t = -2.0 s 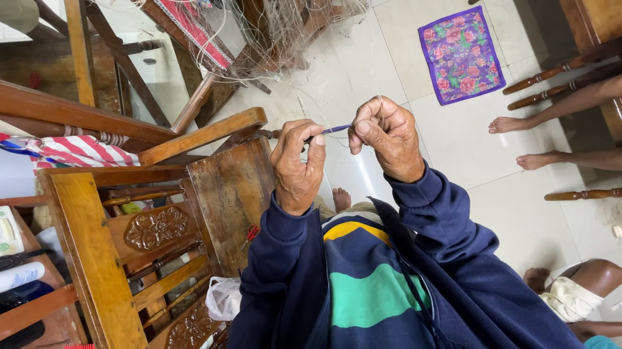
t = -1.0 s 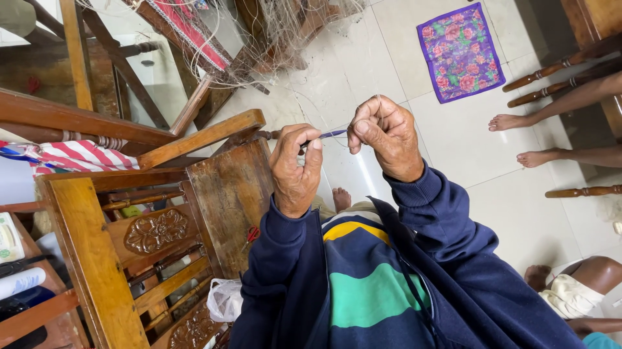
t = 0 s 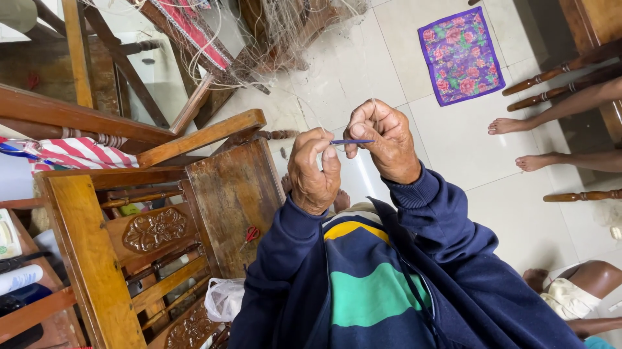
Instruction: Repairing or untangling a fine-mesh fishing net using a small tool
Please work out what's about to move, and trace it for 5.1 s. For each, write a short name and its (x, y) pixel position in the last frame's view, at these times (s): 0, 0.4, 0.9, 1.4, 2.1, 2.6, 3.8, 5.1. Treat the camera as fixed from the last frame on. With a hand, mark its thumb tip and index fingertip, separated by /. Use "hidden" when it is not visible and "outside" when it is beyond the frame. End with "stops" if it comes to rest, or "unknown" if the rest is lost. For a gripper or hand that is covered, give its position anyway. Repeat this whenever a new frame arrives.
blue plastic netting needle: (346, 142) (319, 141) (308, 154) (314, 156) (315, 156) (314, 155) (311, 158) hidden
thin clear fishing net line: (352, 134) (348, 139) (341, 144) (341, 142) stops
left hand: (329, 150)/(327, 142) (299, 152)/(305, 137) (294, 167)/(296, 155) (304, 171)/(305, 161) (304, 171)/(308, 157) (303, 170)/(306, 157) (300, 172)/(303, 158) (170, 305)/(179, 264)
right hand: (353, 126)/(353, 128) (359, 126)/(359, 128) (352, 132)/(353, 137) (349, 131)/(352, 137) (346, 135)/(349, 141) (343, 138)/(345, 144) (339, 138)/(341, 145) (345, 134)/(354, 140)

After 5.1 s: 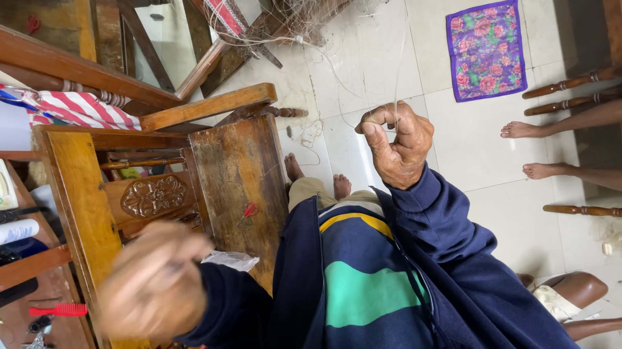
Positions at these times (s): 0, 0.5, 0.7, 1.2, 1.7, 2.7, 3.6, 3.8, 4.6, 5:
blue plastic netting needle: hidden (325, 141) (329, 141) (329, 141) (328, 143) (325, 142) (322, 138) (322, 137) (339, 134) (344, 144)
thin clear fishing net line: (360, 127) (356, 128) (355, 129) (354, 131) (352, 132) (351, 132) (346, 132) (345, 132) (357, 129) (362, 131)
left hand: (176, 283)/(186, 240) (310, 160)/(315, 144) (315, 156)/(321, 143) (317, 154)/(322, 143) (314, 158)/(319, 145) (312, 155)/(317, 145) (308, 153)/(314, 143) (308, 150)/(315, 142) (322, 140)/(329, 128) (324, 149)/(332, 139)
right hand: (370, 121)/(378, 128) (365, 123)/(367, 131) (363, 125)/(364, 131) (361, 127)/(362, 134) (360, 128)/(361, 135) (357, 130)/(358, 135) (349, 135)/(353, 141) (346, 137)/(351, 142) (363, 127)/(361, 133) (367, 127)/(366, 131)

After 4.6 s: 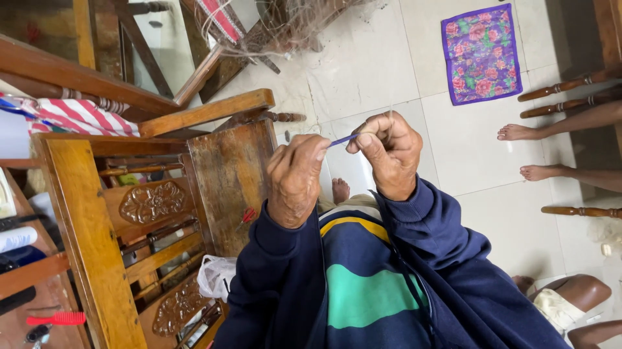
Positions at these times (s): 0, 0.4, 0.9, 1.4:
blue plastic netting needle: (338, 142) (343, 151) (363, 157) (367, 173)
thin clear fishing net line: (356, 137) (361, 138) (357, 141) (388, 117)
left hand: (321, 148)/(328, 136) (324, 157)/(332, 147) (352, 160)/(345, 155) (346, 157)/(355, 162)

